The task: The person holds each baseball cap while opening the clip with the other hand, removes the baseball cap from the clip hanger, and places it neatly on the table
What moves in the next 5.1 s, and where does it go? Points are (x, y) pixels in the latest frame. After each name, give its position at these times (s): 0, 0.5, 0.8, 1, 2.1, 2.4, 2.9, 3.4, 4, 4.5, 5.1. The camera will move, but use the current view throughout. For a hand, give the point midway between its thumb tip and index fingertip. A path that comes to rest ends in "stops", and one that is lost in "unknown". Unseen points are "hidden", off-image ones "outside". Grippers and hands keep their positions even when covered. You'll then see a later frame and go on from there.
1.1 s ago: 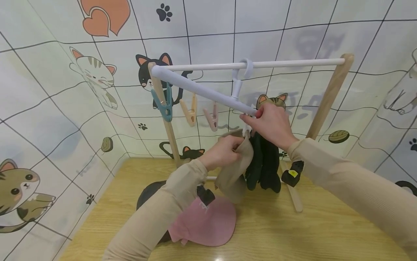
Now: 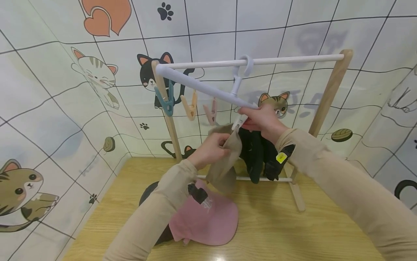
beige baseball cap: (223, 162) (223, 165) (228, 177) (226, 183) (217, 194) (216, 203) (213, 205) (213, 212) (216, 215) stops
lavender clip hanger: (228, 98) (229, 97) (229, 96) (229, 97) (231, 98) (230, 97) (229, 97) (227, 97) (230, 100) (231, 103) (221, 103)
left hand: (235, 150) (232, 148) (231, 157) (228, 163) (219, 177) (218, 183) (208, 185) (199, 193) (196, 199) (197, 199) (203, 184)
right hand: (245, 110) (243, 109) (243, 107) (244, 108) (256, 117) (263, 112) (262, 115) (263, 116) (275, 112) (283, 107) (277, 104)

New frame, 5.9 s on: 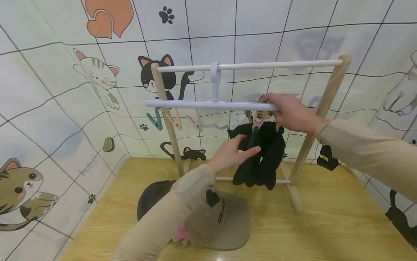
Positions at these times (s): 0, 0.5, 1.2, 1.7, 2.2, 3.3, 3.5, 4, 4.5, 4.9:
dark green baseball cap: (248, 161) (248, 165) (254, 164) (255, 168) (252, 170) (243, 173) (240, 175) (239, 189) (241, 192) (243, 201)
lavender clip hanger: (215, 105) (214, 104) (209, 105) (210, 105) (216, 104) (222, 103) (223, 104) (226, 104) (228, 103) (230, 105)
left hand: (257, 144) (255, 143) (260, 140) (264, 137) (264, 141) (250, 151) (248, 153) (244, 164) (242, 165) (239, 175)
right hand: (268, 107) (276, 109) (269, 112) (261, 113) (262, 117) (255, 120) (252, 121) (257, 120) stops

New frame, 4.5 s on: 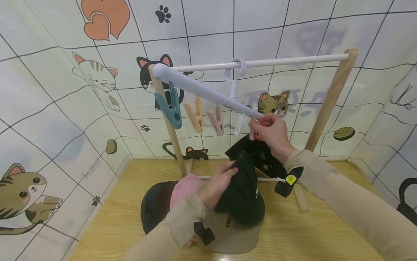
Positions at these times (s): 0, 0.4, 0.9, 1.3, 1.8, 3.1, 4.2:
dark green baseball cap: (242, 193) (246, 201) (249, 217) (248, 222) stops
lavender clip hanger: (229, 102) (230, 103) (230, 102) (231, 103) (232, 103) (217, 104) (201, 106)
left hand: (244, 164) (241, 174) (233, 195) (215, 193) (219, 190) (235, 186) (271, 160)
right hand: (257, 121) (258, 121) (258, 121) (257, 121) (259, 121) (278, 110) (269, 113)

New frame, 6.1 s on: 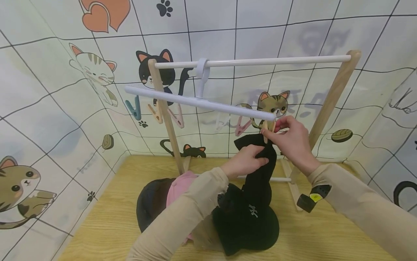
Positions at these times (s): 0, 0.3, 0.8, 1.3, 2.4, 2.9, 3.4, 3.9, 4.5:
black baseball cap: (259, 173) (258, 171) (256, 172) (259, 175) (257, 198) (255, 205) (257, 213) (262, 218) (263, 220)
lavender clip hanger: (201, 103) (202, 104) (204, 103) (204, 103) (210, 103) (215, 100) stops
left hand: (271, 155) (271, 156) (268, 158) (269, 161) (268, 175) (264, 183) (263, 190) (258, 200) (245, 209)
right hand: (272, 128) (271, 126) (271, 128) (271, 127) (278, 125) (281, 146) (286, 156) (289, 159) (287, 163)

